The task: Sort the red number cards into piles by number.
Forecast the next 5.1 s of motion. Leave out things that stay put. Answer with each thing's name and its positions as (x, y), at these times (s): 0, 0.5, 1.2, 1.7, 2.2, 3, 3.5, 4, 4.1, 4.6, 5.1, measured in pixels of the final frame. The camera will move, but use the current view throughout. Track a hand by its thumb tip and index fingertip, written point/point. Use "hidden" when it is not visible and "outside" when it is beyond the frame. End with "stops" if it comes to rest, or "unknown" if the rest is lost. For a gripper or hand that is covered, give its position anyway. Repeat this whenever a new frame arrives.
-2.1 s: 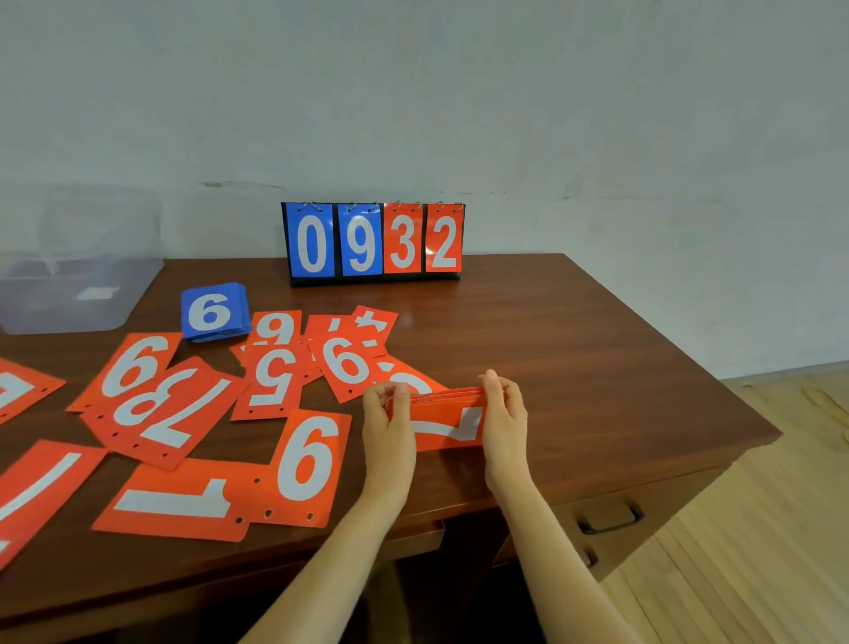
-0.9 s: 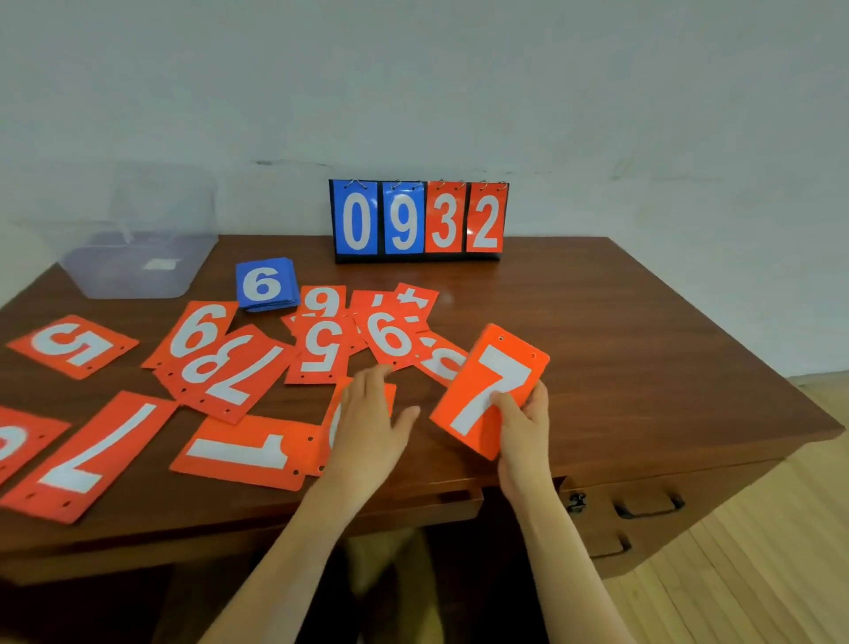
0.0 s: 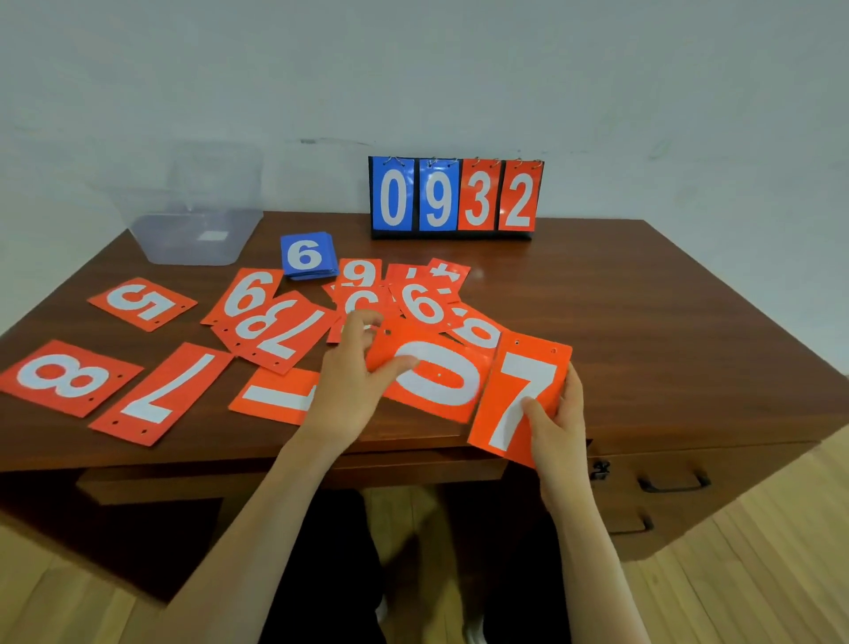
stack of red number cards: (521, 398) (493, 380) (445, 372) (467, 386) (489, 387) (552, 361) (533, 357) (532, 351) (533, 350) (529, 351) (580, 350)
red card with 6 and 0: (431, 372) (457, 402) (443, 372) (465, 386) (490, 391) hidden hidden hidden hidden hidden hidden
red card with 1 and 2: (281, 396) (281, 396) (296, 394) (348, 410) (432, 378) (553, 359) (535, 355) (534, 351) (535, 350) (533, 350) hidden
red card with 9 and 0: (422, 304) (422, 304) (422, 304) (422, 304) (422, 304) (425, 303) (432, 310) (447, 294) (442, 308) (486, 336) (582, 351)
left hand: (415, 349)/(394, 314) (457, 336)/(446, 326) (368, 425)/(354, 380) (372, 426)/(384, 404) (413, 333)/(410, 334) (446, 333)/(428, 302) (441, 320)/(443, 289) (428, 298)/(431, 275) (427, 281)/(416, 265) (477, 294)/(463, 284) (476, 323)/(465, 303)
right hand: (525, 382)/(557, 355) (488, 370)/(503, 339) (455, 352)/(474, 320) (474, 362)/(494, 335) (490, 364)/(509, 337) (568, 339)/(598, 319) (544, 334)/(570, 317) (543, 330)/(569, 312) (544, 329)/(570, 310) (543, 323)/(555, 304) (597, 336)/(627, 316)

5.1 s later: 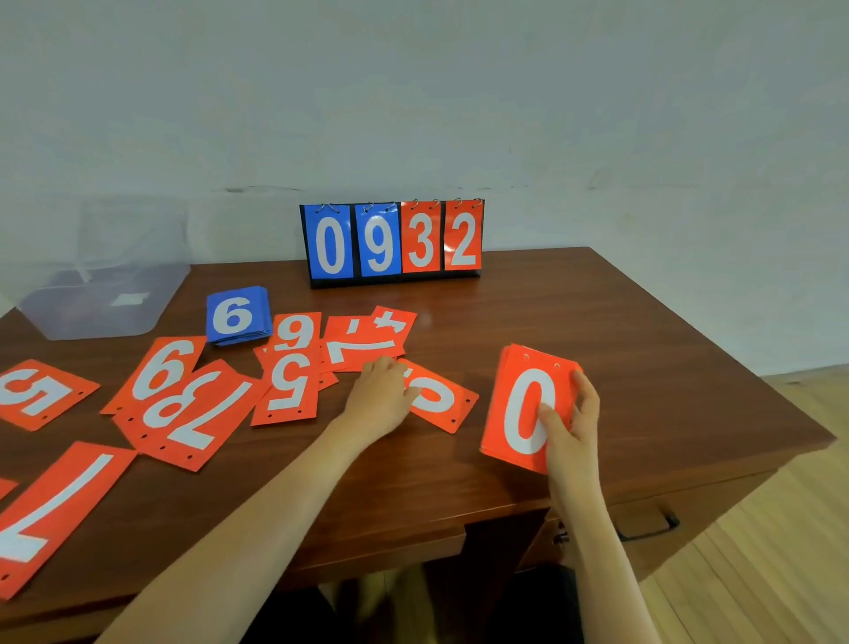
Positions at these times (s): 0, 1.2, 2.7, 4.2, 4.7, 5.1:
stack of red number cards: (529, 409) (500, 426) (442, 362) (420, 339) (433, 346) (457, 363)
red card with 9 and 0: (531, 410) (502, 426) hidden hidden hidden hidden
red number 9 card: (432, 394) (371, 422) (441, 362) hidden hidden hidden
red number 7 card: (358, 349) (358, 349) (374, 326) (415, 327) (428, 331) (456, 351)
red card with 7 and 8: (349, 328) (349, 328) (349, 328) (353, 337) (368, 351) (380, 348)
left hand: (420, 383)/(408, 359) (365, 400)/(361, 374) (369, 333)/(370, 341) (386, 366)/(354, 342) (394, 368)/(379, 333) unknown
right hand: (544, 394)/(573, 367) (511, 408)/(540, 382) (456, 348)/(474, 325) (430, 323)/(451, 304) (444, 330)/(465, 309) (470, 349)/(490, 326)

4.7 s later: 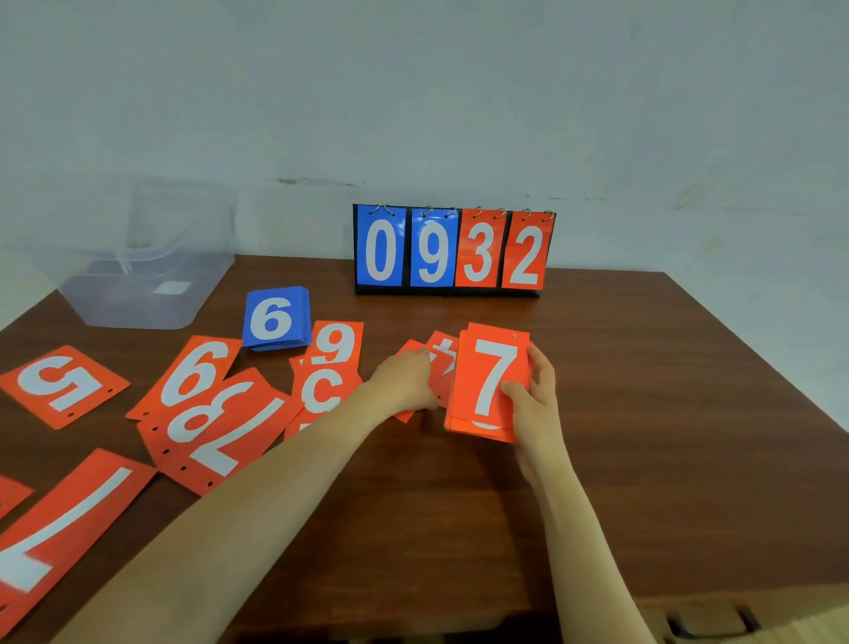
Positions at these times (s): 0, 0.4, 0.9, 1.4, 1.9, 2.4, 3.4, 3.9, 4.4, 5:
stack of red number cards: (487, 384) (515, 408) (515, 416) (518, 431) (509, 425) (529, 415) (519, 431) (494, 458) (420, 442) (459, 447)
red number 7 card: (491, 376) (520, 403) (519, 410) (525, 423) hidden hidden hidden hidden hidden hidden
red card with 7 and 8: (411, 374) (424, 374) (441, 373) (474, 383) (506, 436) (531, 422) (521, 439) (494, 466) hidden hidden
red number 4 card: (442, 357) (442, 357) (442, 357) (442, 357) (442, 357) (440, 361) (435, 425) (434, 406) (418, 451) (461, 452)
red number 5 card: (322, 393) (322, 393) (322, 393) (322, 393) (322, 393) (322, 393) (322, 393) (322, 393) (322, 393) (382, 438)
red number 2 card: hidden hidden hidden hidden (359, 408) hidden hidden hidden hidden (322, 422)
right hand: (504, 368)/(528, 345) (533, 396)/(558, 369) (533, 404)/(556, 378) (534, 417)/(560, 390) (514, 409)/(545, 384) (539, 399)/(572, 380) (528, 413)/(560, 393) (503, 438)/(534, 410) (422, 430)/(460, 392) (467, 431)/(500, 400)

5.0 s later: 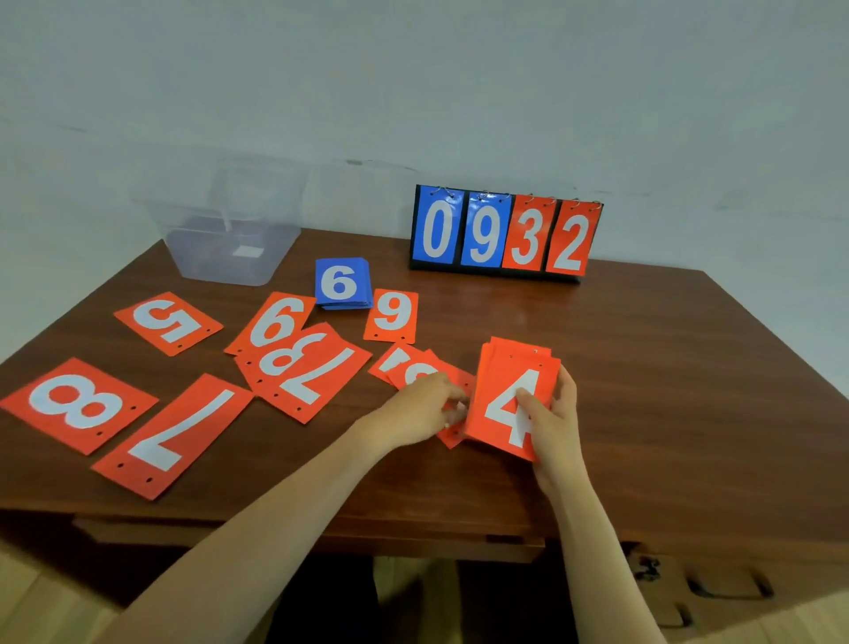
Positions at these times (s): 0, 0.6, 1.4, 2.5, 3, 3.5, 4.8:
stack of red number cards: (511, 398) (558, 420) (548, 426) (532, 414) (525, 418) (497, 375) (526, 374)
red number 4 card: (512, 404) (562, 427) (558, 429) hidden hidden hidden hidden
red number 5 card: (435, 393) (447, 406) (521, 380) (530, 419) (522, 421) hidden hidden
red number 2 card: (397, 364) (399, 400) (399, 400) (425, 405) (480, 369) (497, 373) (532, 371)
red card with 9 and 6: (393, 316) (393, 316) (393, 316) (393, 316) (393, 316) (393, 316) (448, 394)
left hand: (455, 405)/(472, 401) (464, 408)/(445, 378) (501, 361)/(495, 347) (437, 401)/(391, 354) (465, 344)/(445, 324) (480, 352)/(462, 352) (461, 385)/(456, 368)
right hand: (520, 384)/(550, 361) (570, 405)/(598, 386) (570, 395)/(582, 383) (536, 401)/(570, 378) (529, 397)/(571, 369) (500, 354)/(535, 333) (536, 353)/(567, 342)

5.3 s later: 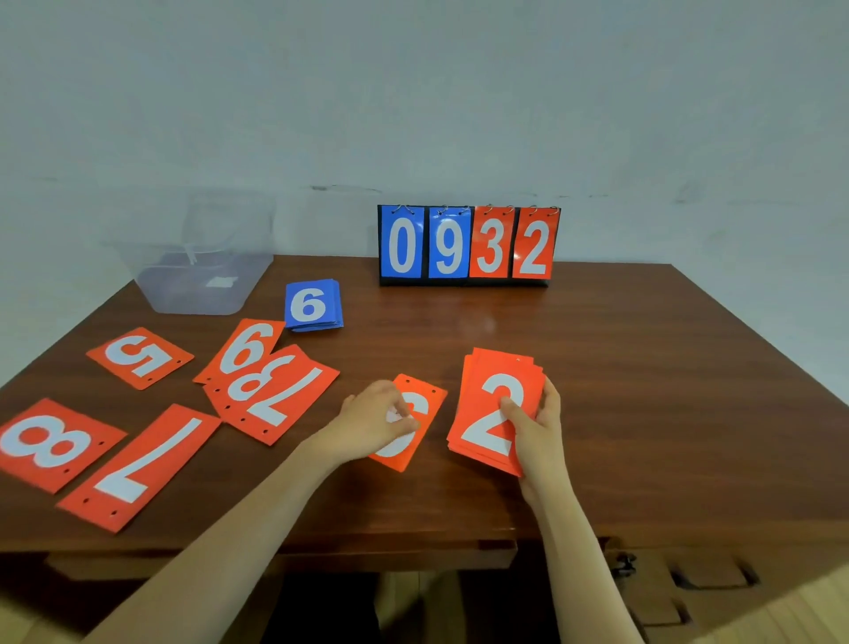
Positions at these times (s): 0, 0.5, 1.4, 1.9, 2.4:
stack of red number cards: (484, 402) (481, 430) (381, 398) (416, 408) (450, 418)
red number 2 card: (483, 401) (482, 436) hidden hidden hidden
red card with 9 and 6: (405, 421) (381, 416) (376, 403) (410, 413) (446, 423)
red number 7 card: (284, 397) (284, 397) (300, 391) (344, 437) (356, 427)
left hand: (416, 419)/(409, 406) (386, 399)/(374, 363) (321, 414)/(321, 397) (351, 417)/(337, 382) (344, 435)/(319, 403)

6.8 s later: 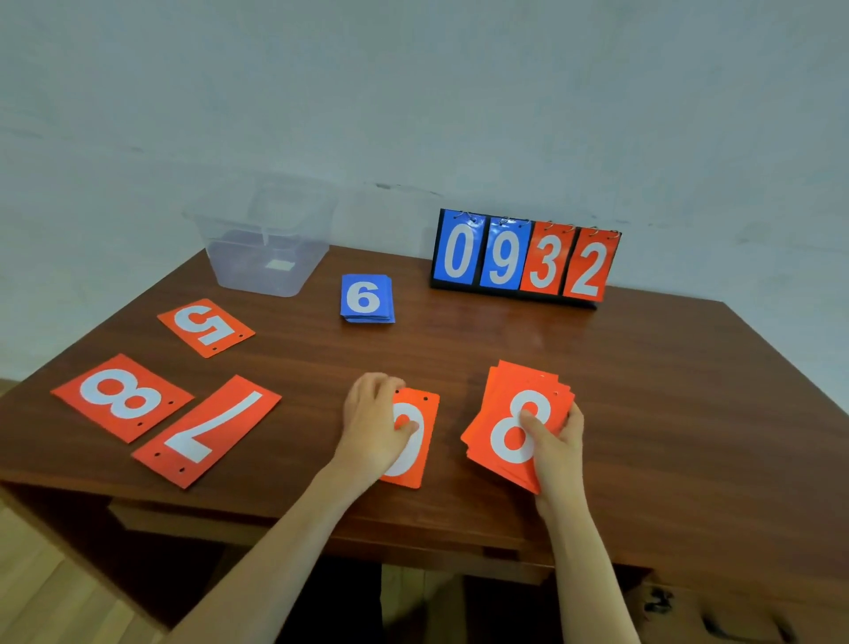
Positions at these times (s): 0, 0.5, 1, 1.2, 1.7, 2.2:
stack of red number cards: hidden (497, 436) (475, 435) (454, 431) (424, 419) (468, 418)
red number 8 card: hidden (500, 438) (483, 438) hidden hidden hidden
red card with 6 and 9: (405, 437) (391, 450) (448, 419) (436, 423) (420, 418) (464, 417)
red number 7 card: (210, 429) (210, 429) (210, 429) (210, 429) (233, 413) (371, 428)
left hand: (414, 415)/(399, 378) (395, 443)/(370, 391) (450, 410)/(433, 392) (435, 410)/(412, 385) (306, 412)/(275, 404) (375, 425)/(351, 390)

